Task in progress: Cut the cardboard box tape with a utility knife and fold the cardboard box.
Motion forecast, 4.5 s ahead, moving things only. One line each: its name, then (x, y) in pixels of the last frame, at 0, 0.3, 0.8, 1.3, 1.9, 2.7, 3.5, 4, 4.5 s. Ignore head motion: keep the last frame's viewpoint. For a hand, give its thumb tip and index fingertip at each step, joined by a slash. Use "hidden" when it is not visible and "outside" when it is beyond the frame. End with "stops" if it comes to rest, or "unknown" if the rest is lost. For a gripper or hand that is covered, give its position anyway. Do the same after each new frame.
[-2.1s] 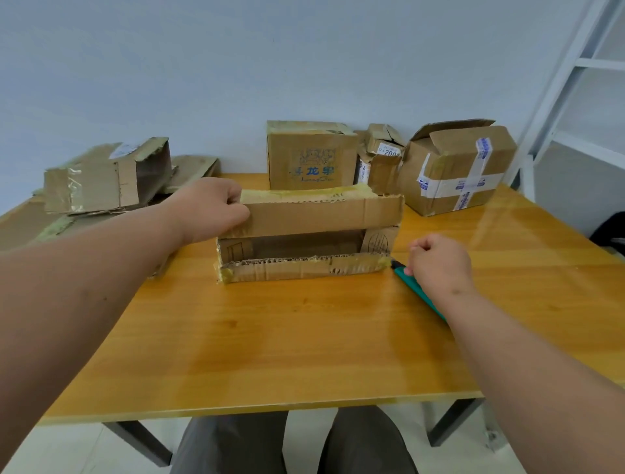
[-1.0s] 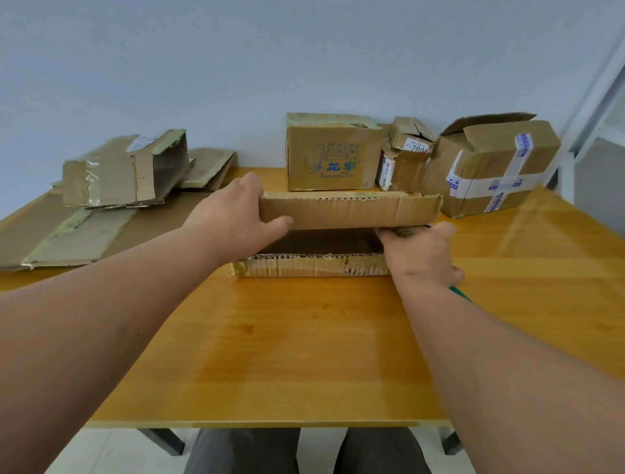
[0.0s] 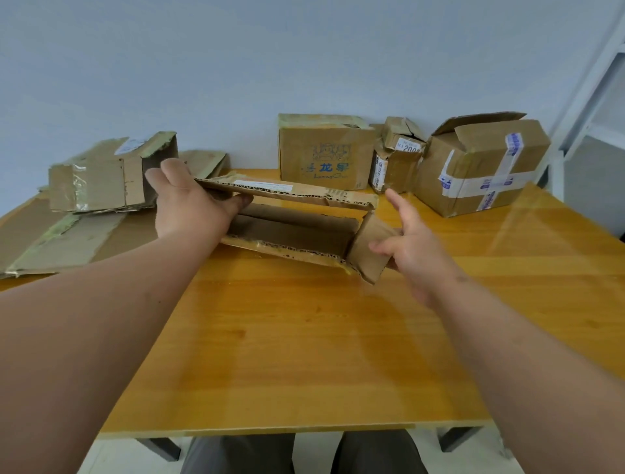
shallow cardboard box with white label and black scribbles: (298, 225) (300, 222) (300, 221) (321, 244) (316, 265) (313, 266) (321, 274) (326, 265) (322, 259)
left hand: (247, 195)/(190, 175) (235, 202)/(197, 167) (207, 205)/(215, 162) (214, 242)/(251, 230) (268, 252)/(259, 249) (294, 238)/(268, 220) (292, 259)/(286, 225) (285, 243)/(266, 206) (259, 235)/(221, 214)
right hand: (366, 248)/(378, 191) (366, 204)/(374, 197) (379, 198)/(380, 201) (424, 261)/(405, 240) (368, 264)/(364, 247) (313, 250)/(334, 229) (334, 250)/(360, 223) (361, 218)/(370, 219) (371, 238)/(381, 246)

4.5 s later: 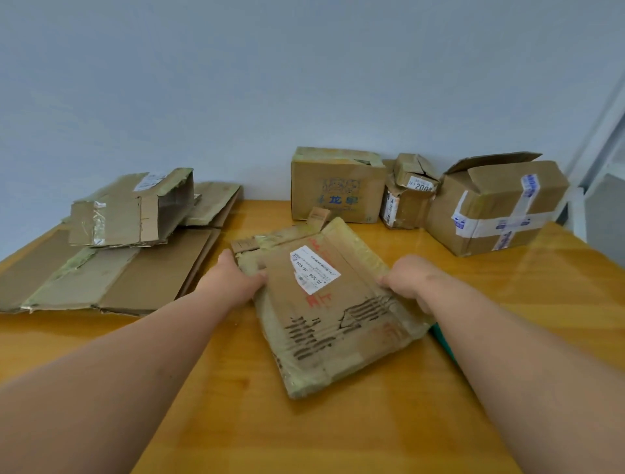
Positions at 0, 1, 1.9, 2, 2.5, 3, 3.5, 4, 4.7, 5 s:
shallow cardboard box with white label and black scribbles: (330, 303) (269, 262) (176, 241) (176, 242) (178, 241) (158, 218) (145, 202) stops
cardboard box with blue characters and yellow tape: (338, 185) (338, 185) (338, 185) (338, 185) (338, 185) (338, 185) (338, 185) (333, 185) (313, 218) (308, 237)
left hand: (268, 275)/(231, 251) (195, 232)/(177, 213) (140, 226)/(120, 215) (143, 224)/(123, 211) (139, 220)/(125, 212) (180, 203)/(182, 184) (288, 207)/(274, 178) (307, 175)/(299, 170) (262, 221)/(247, 188) (259, 265)/(240, 212)
right hand: (382, 280)/(392, 288) (318, 260)/(317, 256) (152, 231)/(186, 210) (148, 233)/(176, 208) (141, 236)/(170, 216) (243, 233)/(246, 228) (348, 232)/(345, 219) (366, 187)/(393, 167) (380, 214)/(384, 214) (383, 253)/(394, 220)

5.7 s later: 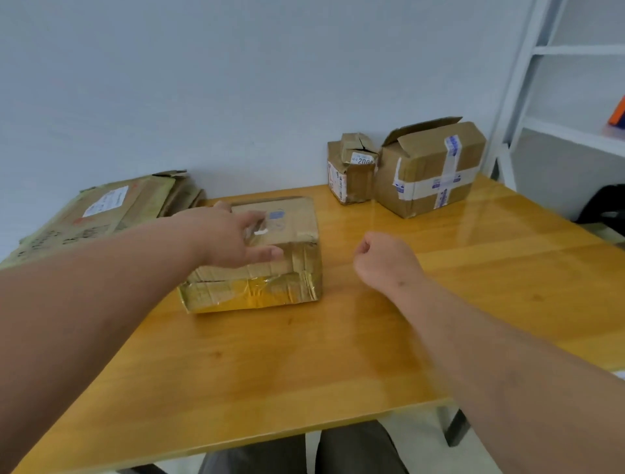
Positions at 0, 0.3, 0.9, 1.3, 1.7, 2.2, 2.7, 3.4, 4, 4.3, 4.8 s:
green utility knife: hidden (410, 302) (357, 265) (356, 266) (347, 272) (350, 293) (347, 270) (344, 300) (346, 271) (345, 293) (340, 304)
left hand: (283, 254)/(263, 211) (292, 258)/(284, 213) (289, 244)/(283, 216) (296, 243)/(283, 216) (295, 243)/(282, 216) (290, 244)/(283, 217) (297, 241)/(283, 216) stops
right hand: (365, 258)/(356, 256) (390, 295)/(406, 283) (362, 261)/(362, 280) (349, 261)/(350, 269) (345, 271)/(343, 271) (352, 295)/(354, 297) (345, 272)/(351, 278) (352, 307)/(351, 307) (344, 273)/(349, 282) (348, 295)/(350, 303) (358, 313)/(352, 314)

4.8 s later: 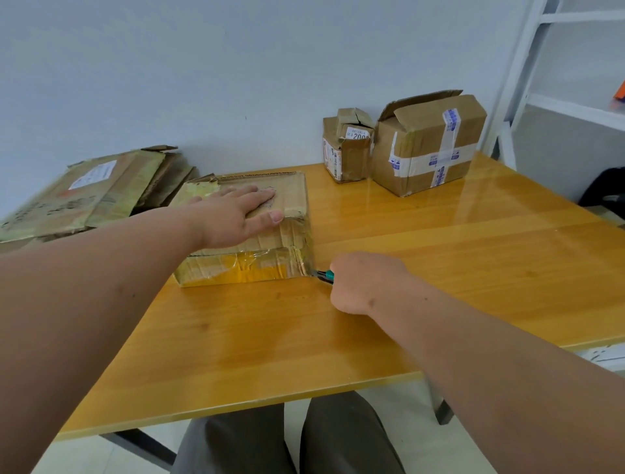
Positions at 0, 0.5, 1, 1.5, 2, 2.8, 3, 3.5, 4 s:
cardboard box with blue characters and yellow tape: (244, 230) (245, 229) (264, 229) (262, 228) (260, 230) (260, 230) (258, 230) (261, 228) (239, 225)
green utility knife: (329, 278) (372, 294) (342, 278) (331, 280) (310, 271) (296, 280) (279, 300) (254, 329) (270, 317)
left hand: (283, 212)/(272, 189) (246, 221)/(241, 199) (269, 216)/(255, 194) (275, 214)/(259, 194) (270, 216)/(259, 196) (270, 212)/(255, 194) (270, 211)/(255, 194) (271, 208)/(252, 189) (223, 244)/(239, 203)
right hand: (346, 286)/(341, 288) (354, 265)/(351, 262) (337, 254)/(331, 248) (331, 262)/(325, 250) (318, 256)/(313, 251) (294, 262)/(288, 260) (277, 277)/(268, 273) (249, 300)/(250, 276) (252, 288)/(250, 269)

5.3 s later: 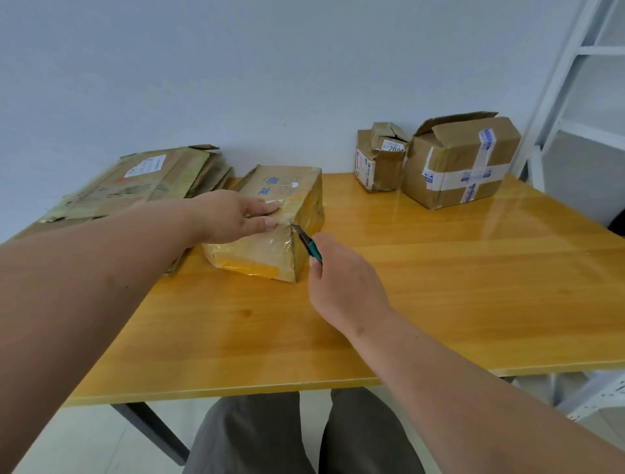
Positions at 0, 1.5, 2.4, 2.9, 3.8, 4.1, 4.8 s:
green utility knife: (312, 249) (309, 270) (306, 272) (301, 272) stops
right hand: (313, 253)/(307, 246) (319, 275)/(316, 274) (313, 276)/(313, 274) (320, 281)/(314, 284) (321, 285)/(316, 283) (322, 283)/(318, 282) (318, 284)/(316, 287)

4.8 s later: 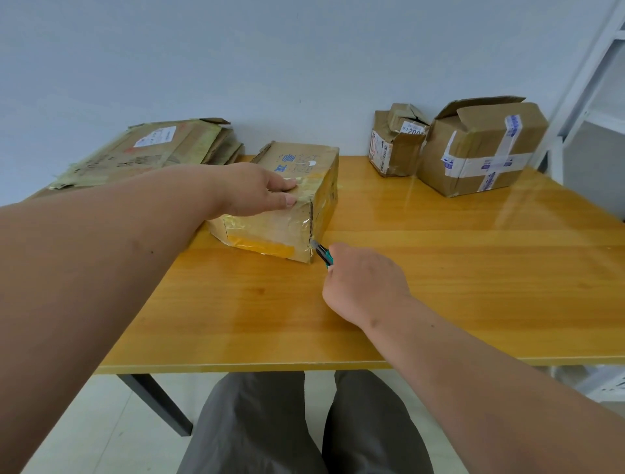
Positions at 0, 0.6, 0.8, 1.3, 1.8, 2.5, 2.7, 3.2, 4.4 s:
cardboard box with blue characters and yellow tape: (282, 202) (281, 202) (281, 203) (295, 199) (326, 194) (325, 190) (325, 191) (339, 186) (338, 193)
green utility knife: (325, 255) (321, 263) (318, 269) (379, 257) (401, 264) stops
left hand: (297, 198)/(296, 181) (298, 201)/(295, 183) (310, 199)/(296, 183) (315, 212)/(330, 172) (272, 201)/(319, 178) (309, 221)/(307, 172) (307, 229)/(305, 173) (330, 219)/(314, 183) (321, 165)/(305, 161)
right hand: (335, 265)/(333, 268) (340, 278)/(332, 283) (339, 282)/(331, 289) (377, 261)/(375, 248) (366, 211)/(386, 166) (373, 191)/(382, 188) (370, 192)/(375, 194) (387, 188)/(385, 191) (396, 184)/(398, 176)

